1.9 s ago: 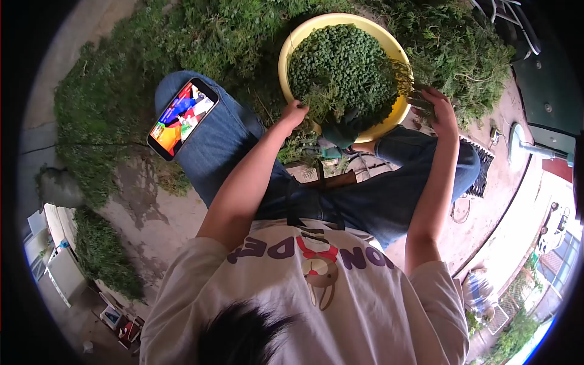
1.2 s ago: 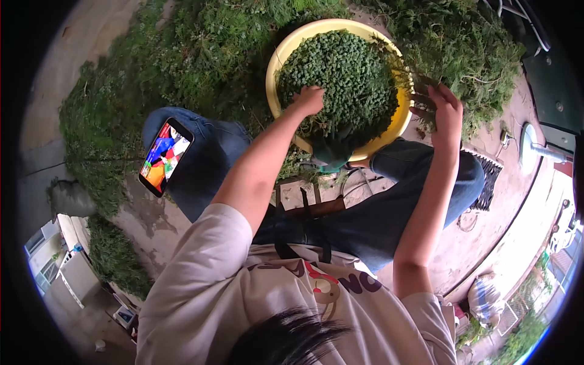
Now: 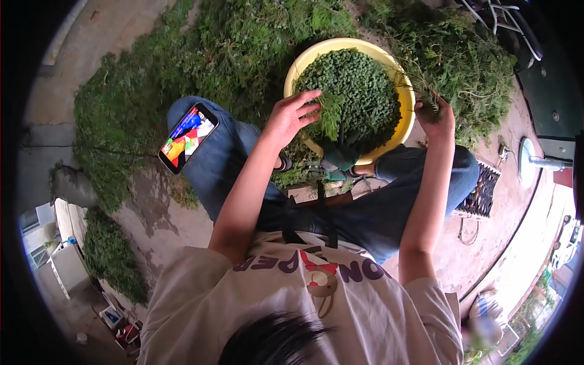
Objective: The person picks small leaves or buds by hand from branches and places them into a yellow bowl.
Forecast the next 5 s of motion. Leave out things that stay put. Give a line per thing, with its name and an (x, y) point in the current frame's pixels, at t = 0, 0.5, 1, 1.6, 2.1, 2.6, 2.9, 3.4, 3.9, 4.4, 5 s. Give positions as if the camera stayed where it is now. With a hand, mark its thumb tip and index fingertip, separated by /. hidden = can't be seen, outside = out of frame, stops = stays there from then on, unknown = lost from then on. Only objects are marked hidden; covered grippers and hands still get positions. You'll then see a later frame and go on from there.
forked green cypress branch: (420, 84) (472, 99) (373, 56) (361, 63) (354, 73) (361, 76) (374, 75) (372, 81) (371, 84) (373, 88) (377, 78)
left hand: (305, 96)/(314, 92) (467, 7)/(450, 20) (349, 52)/(349, 49) (353, 60)/(345, 56) (352, 59)/(348, 68) (345, 61)/(346, 67) (362, 59)/(355, 65) (358, 64)/(353, 67) (359, 70)/(351, 73) (357, 74)/(350, 80) (347, 43)/(353, 59)
right hand: (435, 96)/(430, 90) (486, 113)/(484, 108) (394, 77)/(390, 77) (382, 81)/(375, 84) (369, 88)/(366, 94) (364, 89)/(358, 93) (377, 92)/(373, 95) (374, 95)/(372, 100) (374, 100)/(370, 105) (377, 101)/(373, 105) (388, 97)/(384, 100)

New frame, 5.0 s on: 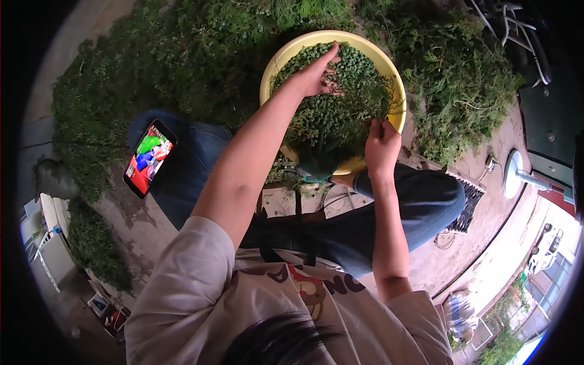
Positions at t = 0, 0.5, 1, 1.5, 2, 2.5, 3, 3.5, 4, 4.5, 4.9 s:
forked green cypress branch: (367, 96) (364, 95) (351, 101) (355, 97) (369, 99) (377, 95) (378, 96) (370, 98) (338, 107) (342, 97) (359, 100)
left hand: (336, 45)/(342, 62) (344, 61)/(337, 71) (334, 59)/(324, 72) (334, 64)/(328, 72) (338, 62)/(345, 73) (341, 57)/(341, 59) (321, 50)/(324, 53) (350, 58)/(361, 74) (351, 65)/(357, 71) (341, 59)/(337, 58) (355, 69)/(354, 69)
right hand: (377, 122)/(372, 123) (370, 121)/(365, 123) (363, 121)/(355, 122) (364, 124)/(355, 128) (384, 118)/(375, 120) (391, 119)/(383, 119) (393, 116)/(385, 120) (394, 120)/(387, 122) (372, 124)/(365, 131) (367, 125)/(360, 134) (375, 128)/(370, 134)

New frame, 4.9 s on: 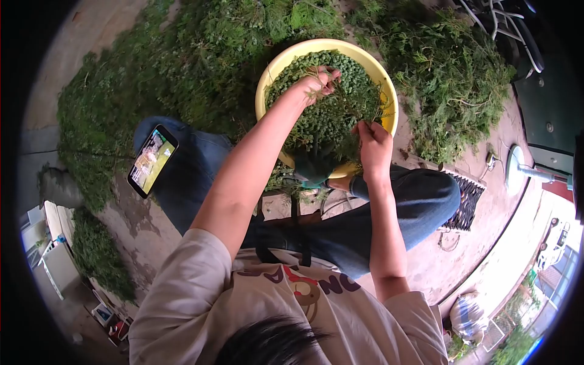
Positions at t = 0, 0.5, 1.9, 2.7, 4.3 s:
forked green cypress branch: (344, 100) (340, 107) (345, 106) (322, 108) hidden
left hand: (340, 72)/(340, 73) (339, 45)/(348, 63) (334, 42)/(347, 68) (355, 71)/(361, 69) (280, 127)/(274, 127)
right hand: (360, 125)/(356, 131) (378, 121)/(368, 141) (385, 114)/(368, 125) (354, 119)/(347, 139) (348, 104)/(346, 103)

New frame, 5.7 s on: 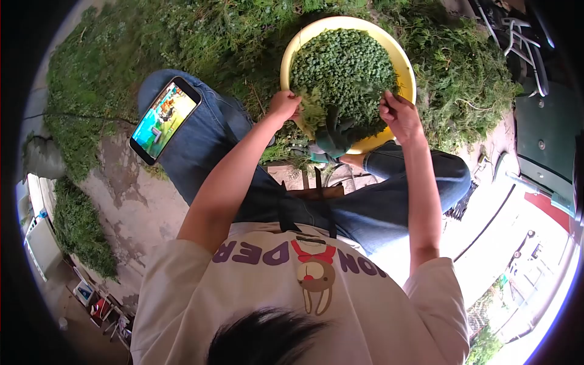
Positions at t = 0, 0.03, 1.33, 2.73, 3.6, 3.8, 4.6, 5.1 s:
thin green cypress sprig: (311, 109) (309, 110) (334, 105) (374, 89) (390, 70) (390, 73) (509, 88) hidden
bushy yellow-green cypress branch: hidden hidden hidden hidden hidden hidden (308, 103) (324, 80)
left hand: (299, 95)/(298, 101) (297, 97)/(296, 104) (356, 86)/(350, 92) (389, 73)/(383, 86) (358, 52)/(361, 53) (361, 45)/(372, 55) (297, 101)/(284, 108) (309, 75)/(308, 83)
right hand: (388, 93)/(386, 95) (386, 95)/(384, 96) (352, 95)/(355, 105) (388, 91)/(383, 97) (395, 92)/(387, 100) (396, 95)/(386, 97) (509, 90)/(499, 86) (368, 103)/(358, 102)

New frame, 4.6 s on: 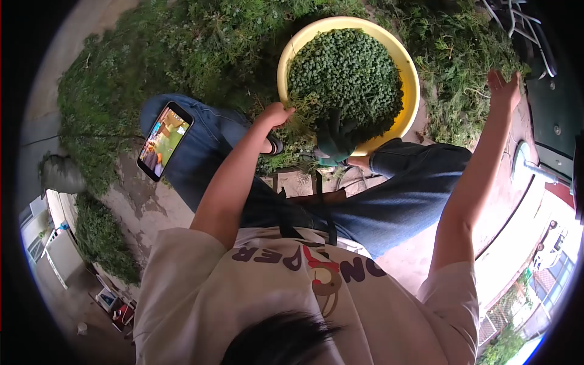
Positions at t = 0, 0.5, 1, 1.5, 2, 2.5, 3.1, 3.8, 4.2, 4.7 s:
bushy yellow-green cypress branch: (306, 109) (311, 86) (308, 85) (311, 87) (305, 92) (313, 89) (307, 99) (316, 111) (329, 112) (329, 122)
left hand: (294, 108)/(283, 117) (294, 83)/(296, 92) (294, 91)/(302, 101) (297, 108)/(307, 115) (290, 107)/(300, 115) (295, 114)/(305, 123) (283, 109)/(292, 118) (297, 118)/(304, 123) (318, 128)/(324, 135) (314, 135)/(318, 146)
right hand: (512, 71)/(501, 68) (356, 105)/(349, 104) (340, 101)/(340, 102) (346, 94)/(346, 92) (349, 96)/(347, 94) (356, 91)/(355, 88) (353, 85)/(334, 86) (344, 95)/(341, 98) (352, 85)/(353, 91) (387, 78)/(383, 84)

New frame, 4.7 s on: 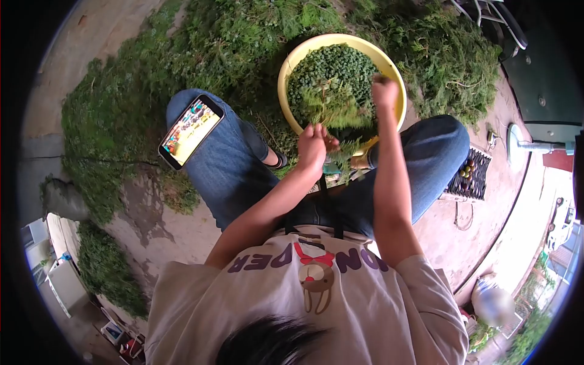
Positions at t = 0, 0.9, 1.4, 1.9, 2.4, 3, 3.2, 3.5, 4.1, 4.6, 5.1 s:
bushy yellow-green cypress branch: (330, 109) (314, 105) (318, 102) (307, 106) (309, 104) (297, 100) (294, 96) (293, 100) (311, 104) stops
left hand: (319, 122)/(324, 131) (300, 112)/(306, 120) (307, 113)/(314, 124) (296, 118)/(302, 128) (292, 112)/(299, 121) (290, 110)/(296, 106) (291, 110)/(297, 104) (292, 109)/(297, 105) (313, 114)/(309, 107) (311, 118)/(306, 106) (308, 111)/(316, 115)
right hand: (372, 74)/(370, 81) (329, 89)/(324, 88) (331, 84)/(328, 86) (375, 67)/(372, 71) (385, 60)/(367, 63) (314, 113)/(317, 114) (312, 120)/(314, 119) (321, 111)/(319, 109) (321, 93)/(325, 91) (318, 101)/(320, 94) (326, 96)/(328, 88)

